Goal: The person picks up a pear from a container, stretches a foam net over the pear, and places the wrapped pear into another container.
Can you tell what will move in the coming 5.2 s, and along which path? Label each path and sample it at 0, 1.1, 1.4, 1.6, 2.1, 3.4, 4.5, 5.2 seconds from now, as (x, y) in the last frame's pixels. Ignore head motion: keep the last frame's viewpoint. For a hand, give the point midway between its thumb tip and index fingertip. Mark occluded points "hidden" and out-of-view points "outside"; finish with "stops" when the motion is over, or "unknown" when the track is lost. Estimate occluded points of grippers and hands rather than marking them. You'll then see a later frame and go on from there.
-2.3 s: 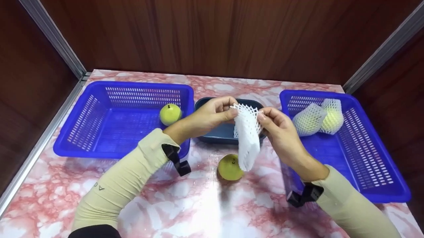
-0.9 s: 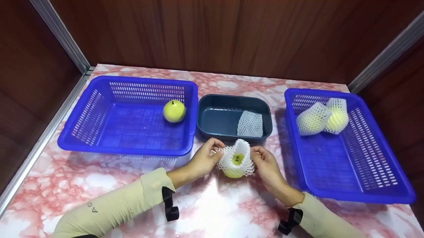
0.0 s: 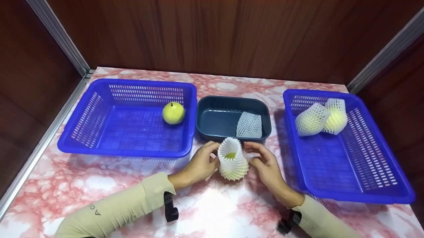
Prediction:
yellow-green pear: (233, 167) (234, 167) (233, 168) (234, 167) (233, 168) (235, 153) (240, 141) (240, 140)
white foam net: (233, 161) (234, 164) (234, 165) (234, 165) (234, 166) (235, 150) (239, 138) (240, 139)
left hand: (226, 151) (234, 164) (236, 163) (237, 161) (237, 164) (238, 154) (231, 133) (231, 137)
right hand: (250, 148) (244, 162) (244, 161) (246, 157) (244, 163) (246, 154) (255, 141) (258, 136)

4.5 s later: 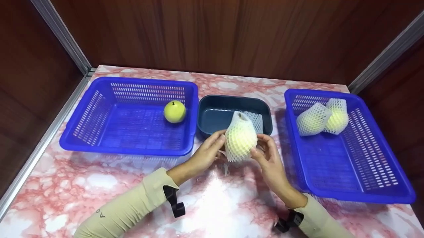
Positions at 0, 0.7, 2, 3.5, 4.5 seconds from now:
yellow-green pear: (241, 139) (241, 139) (238, 141) (248, 152) (306, 126)
white foam net: (240, 138) (241, 138) (239, 139) (251, 150) (313, 122)
left hand: (232, 132) (233, 136) (232, 138) (241, 139) (276, 148)
right hand: (256, 141) (259, 135) (251, 137) (257, 148) (316, 119)

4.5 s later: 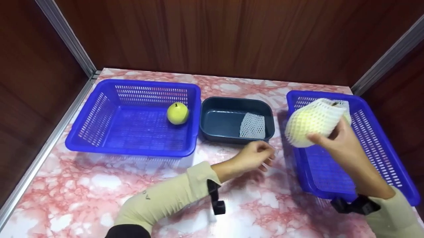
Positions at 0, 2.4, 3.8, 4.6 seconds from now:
yellow-green pear: (307, 128) (344, 146) stops
white foam net: (315, 123) (344, 142) (343, 146) (343, 146)
left hand: (278, 150) (310, 179) (310, 179) (295, 163)
right hand: (318, 121) (349, 137) (359, 121) (352, 112)

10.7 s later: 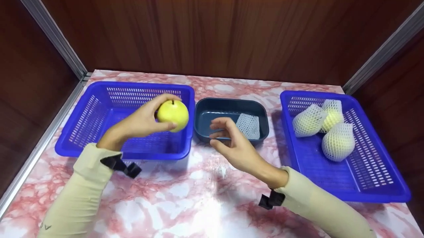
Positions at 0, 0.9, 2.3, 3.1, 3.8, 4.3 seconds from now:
yellow-green pear: (173, 116) (208, 146) (230, 162) stops
left hand: (182, 112) (213, 143) (232, 158) (232, 160) (233, 161) (233, 157)
right hand: (213, 131) (219, 145) (238, 157) (240, 157) (261, 140) (262, 139)

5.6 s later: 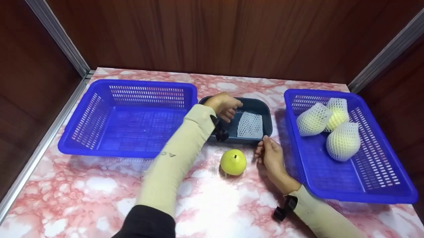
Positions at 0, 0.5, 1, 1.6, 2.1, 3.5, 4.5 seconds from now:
white foam net: (250, 125) (250, 125) (251, 123) (248, 116) (242, 114) (233, 151) (237, 165)
left hand: (243, 106) (245, 124) (245, 124) (240, 113) (235, 110) (230, 145) (238, 137)
right hand: (266, 138) (266, 138) (267, 139) (266, 138) (267, 138) (260, 133) (252, 136)

